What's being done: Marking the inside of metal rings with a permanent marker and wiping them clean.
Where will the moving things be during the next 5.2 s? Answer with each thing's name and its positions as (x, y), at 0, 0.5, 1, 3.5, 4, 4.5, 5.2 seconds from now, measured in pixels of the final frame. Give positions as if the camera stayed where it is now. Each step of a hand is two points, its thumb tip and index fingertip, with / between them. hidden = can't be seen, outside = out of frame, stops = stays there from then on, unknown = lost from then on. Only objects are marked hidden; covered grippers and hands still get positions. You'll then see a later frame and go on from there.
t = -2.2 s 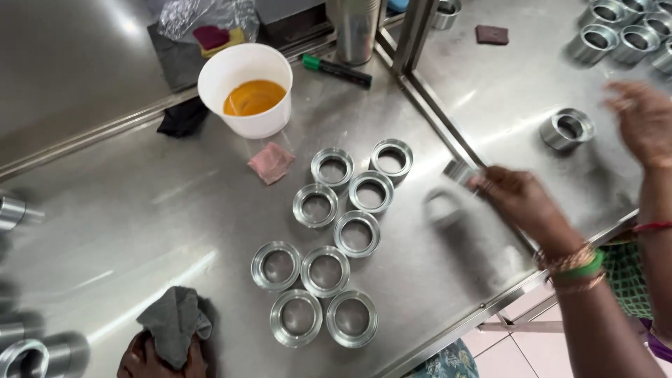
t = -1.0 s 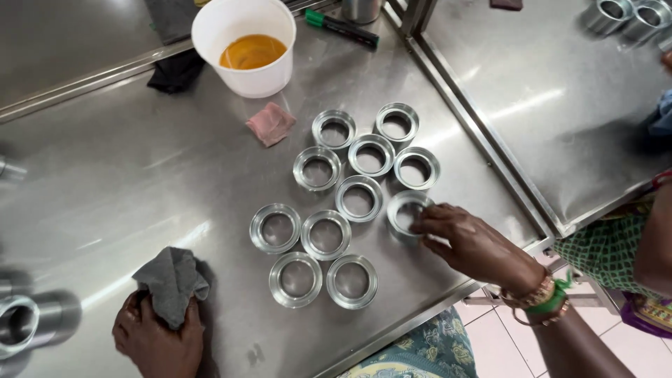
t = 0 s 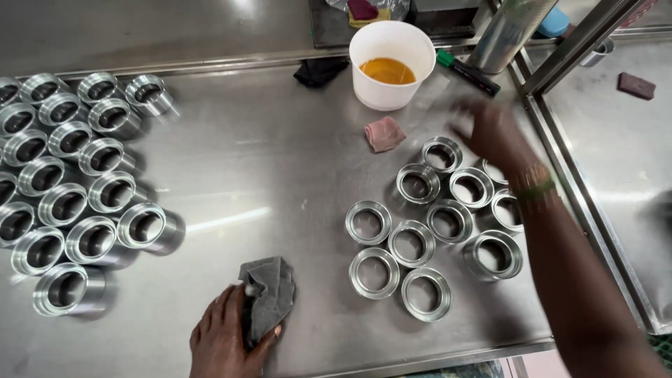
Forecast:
black marker with green end: (471, 75) (503, 81) (439, 255) (568, 155) (542, 147) (555, 191) (427, 226)
green marker cap: (444, 58) (469, 66) (395, 280) hidden hidden (195, 363) (228, 344)
gray cloth: (266, 296) (258, 284) stops
left hand: (275, 326)/(237, 283) (258, 298)/(196, 261) (422, 283)/(405, 259) unknown
right hand: (449, 128)/(452, 108) (514, 93)/(515, 92) (439, 254)/(428, 250) (561, 142)/(552, 161) (528, 139)/(535, 169) (565, 177)/(548, 189) (416, 225)/(408, 228)

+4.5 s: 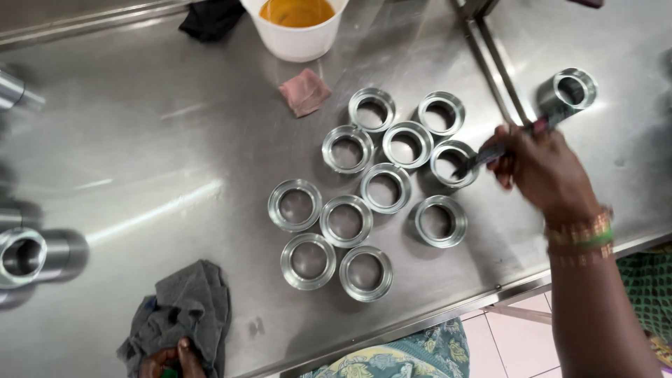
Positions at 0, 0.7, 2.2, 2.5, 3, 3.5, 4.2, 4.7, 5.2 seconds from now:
black marker with green end: (502, 148) (375, 206) (406, 145) (444, 225) (465, 207) (561, 193) (467, 233) (356, 329) (363, 334)
green marker cap: (169, 373) (177, 372) (179, 377) (175, 377) outside outside (248, 333) (258, 336) (268, 340)
left hand: (178, 336)/(172, 358) (187, 336)/(182, 350) (188, 340)/(182, 352) (188, 338)/(182, 353) (185, 341)/(181, 356) (167, 340)/(165, 352) (227, 315)/(258, 293) (294, 317)/(332, 311) (293, 312)/(318, 322)
right hand: (511, 129)/(495, 143) (357, 211)/(351, 212) (388, 140)/(387, 155) (439, 222)/(429, 234) (455, 207)/(451, 221) (544, 183)/(537, 198) (448, 226)/(438, 236) (319, 357)/(315, 341) (332, 363)/(330, 344)

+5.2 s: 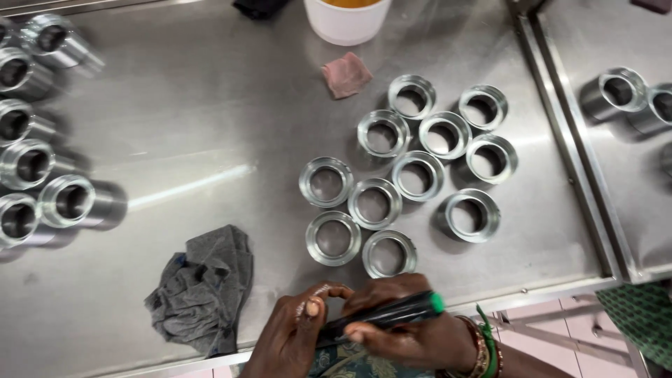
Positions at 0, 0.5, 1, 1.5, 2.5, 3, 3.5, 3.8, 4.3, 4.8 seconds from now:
black marker with green end: (380, 316) (364, 306) (341, 300) (366, 158) (422, 69) (446, 30) stops
green marker cap: (279, 313) (286, 320) (267, 307) (307, 151) (403, 43) outside stops
small pink cloth: (346, 75) (346, 75) (346, 75) (346, 75) outside outside outside outside (358, 156) (311, 144)
shiny metal ring: (326, 182) (326, 182) (326, 182) (326, 182) (326, 182) (326, 182) (326, 182) (326, 182) (302, 179) (258, 196)
left hand: (311, 288)/(333, 303) (272, 281)/(324, 273) (313, 293)/(297, 250) (245, 236)/(185, 194) unknown
right hand: (349, 337)/(348, 320) (332, 331)/(328, 304) (350, 314)/(334, 283) (379, 172)/(377, 154) outside outside outside outside (377, 132)/(357, 124) (318, 137)/(314, 108)

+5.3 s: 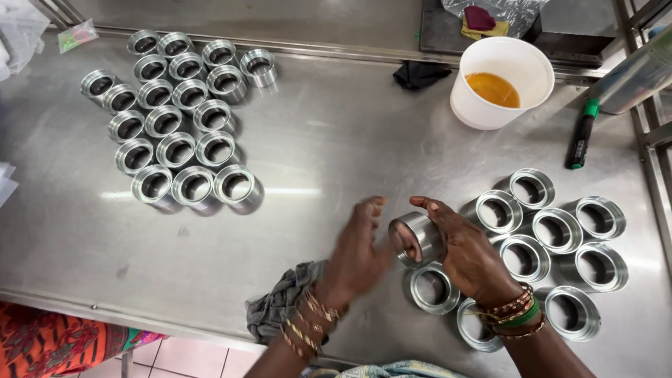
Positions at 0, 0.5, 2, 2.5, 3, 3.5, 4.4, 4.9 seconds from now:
small pink cloth: (410, 244) (556, 228) (465, 241) (413, 253) (461, 231) (508, 209) (415, 264) (536, 198)
shiny metal ring: (416, 238) (336, 171) (278, 128) stops
shiny metal ring: (435, 288) (435, 288) (419, 233) (282, 163) stops
shiny metal ring: (495, 265) (495, 265) (495, 265) (415, 247) (416, 259) (372, 199) (308, 144) (308, 144)
shiny metal ring: (498, 212) (498, 212) (498, 212) (498, 212) (498, 212) (498, 212) (420, 257) (327, 227)
left hand: (398, 219)/(381, 209) (340, 194)/(330, 151) (421, 261)/(409, 210) (402, 292)/(401, 218) (428, 276)/(405, 248) (373, 221)/(365, 176) (409, 248)/(386, 231) (331, 247)/(313, 202)
right hand: (433, 205)/(409, 203) (571, 224)/(560, 206) (473, 242)/(455, 222) (427, 238)/(407, 229) (433, 234)/(405, 233) (510, 199)/(496, 188) (425, 233)/(403, 222) (543, 183)/(529, 170)

